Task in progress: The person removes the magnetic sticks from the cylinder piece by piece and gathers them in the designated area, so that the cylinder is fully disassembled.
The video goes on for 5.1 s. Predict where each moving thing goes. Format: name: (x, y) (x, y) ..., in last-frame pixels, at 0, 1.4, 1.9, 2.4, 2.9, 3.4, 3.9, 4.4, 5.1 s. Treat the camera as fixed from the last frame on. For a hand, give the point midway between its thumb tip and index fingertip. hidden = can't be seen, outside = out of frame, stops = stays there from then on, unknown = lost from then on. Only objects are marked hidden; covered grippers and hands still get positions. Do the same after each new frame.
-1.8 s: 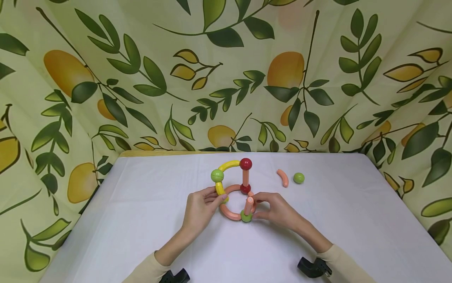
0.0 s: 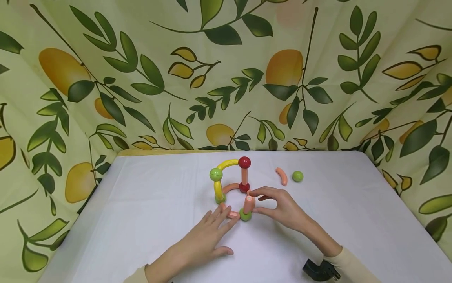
straight pink magnetic stick: (248, 204) (246, 204) (248, 202) (253, 196) (256, 195) (261, 191) (272, 190) (290, 187) (312, 189)
left hand: (238, 236) (250, 234) (250, 233) unknown
right hand: (253, 205) (247, 205) (249, 202) (256, 193) (260, 190) (266, 188) (275, 185) (295, 181) (317, 185)

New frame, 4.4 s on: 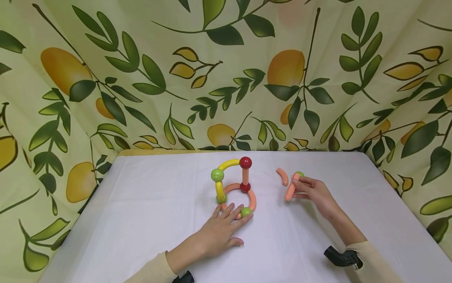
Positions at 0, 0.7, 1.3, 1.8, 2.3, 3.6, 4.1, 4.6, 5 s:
straight pink magnetic stick: (292, 187) (313, 190) (315, 193) stops
right hand: (297, 181) (319, 185) (320, 188) (322, 187) (312, 189) (257, 194) (251, 203) (247, 205) (252, 204)

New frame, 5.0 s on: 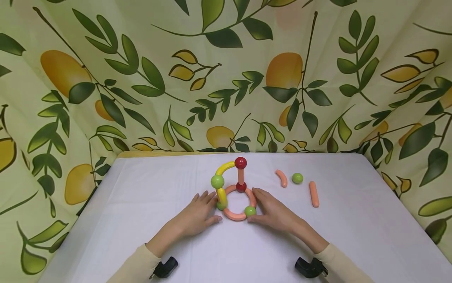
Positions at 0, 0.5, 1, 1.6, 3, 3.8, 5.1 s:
curved yellow magnetic stick: (222, 197) (229, 200) (230, 200) (231, 201) (255, 199) stops
green magnetic ball: (218, 182) (221, 187) (221, 187) (222, 188) (245, 197) stops
right hand: (251, 206) (257, 203) (256, 203) (255, 202) (256, 188) (264, 187) (255, 202)

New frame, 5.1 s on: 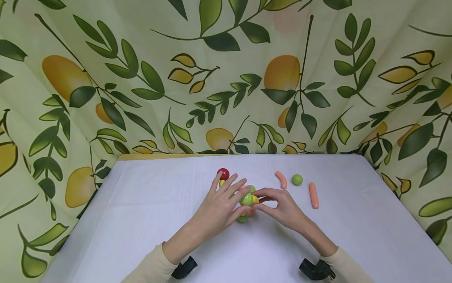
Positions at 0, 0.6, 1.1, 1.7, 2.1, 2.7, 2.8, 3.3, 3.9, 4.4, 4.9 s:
curved yellow magnetic stick: (255, 200) (258, 197) (267, 194) (305, 173) (314, 168) (317, 166) stops
left hand: (253, 201) (251, 201) (253, 200) (252, 199) (253, 198) (254, 199) (253, 199) (253, 197) (243, 193) (239, 195) (237, 198)
right hand: (254, 203) (257, 199) (268, 196) (310, 171) (318, 165) (323, 164) (324, 164) (330, 163) (321, 161) (304, 166) (279, 176)

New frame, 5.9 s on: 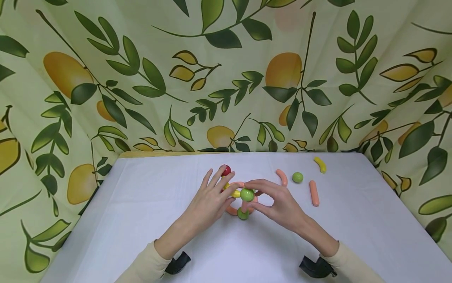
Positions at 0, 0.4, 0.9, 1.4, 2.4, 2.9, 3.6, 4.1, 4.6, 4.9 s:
green magnetic ball: (247, 194) (248, 194) (248, 195) (249, 194) (250, 192) (260, 185) (282, 184) (303, 183) (311, 185) (311, 186)
right hand: (249, 198) (247, 199) (248, 198) (249, 196) (249, 193) (260, 186) (282, 186) (305, 185) (312, 186) (313, 187)

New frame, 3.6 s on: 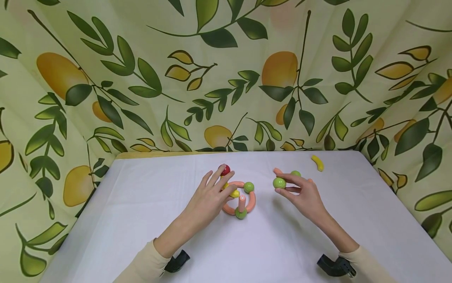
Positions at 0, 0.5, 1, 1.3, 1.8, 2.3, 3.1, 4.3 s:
green magnetic ball: (279, 183) (301, 181) (308, 183) (308, 185) (315, 185) (326, 186) stops
left hand: (237, 194) (237, 194) (237, 194) (235, 192) (234, 193) (233, 194) (233, 191) (221, 188)
right hand: (279, 185) (302, 183) (309, 185) (310, 186) (317, 185) (328, 186) stops

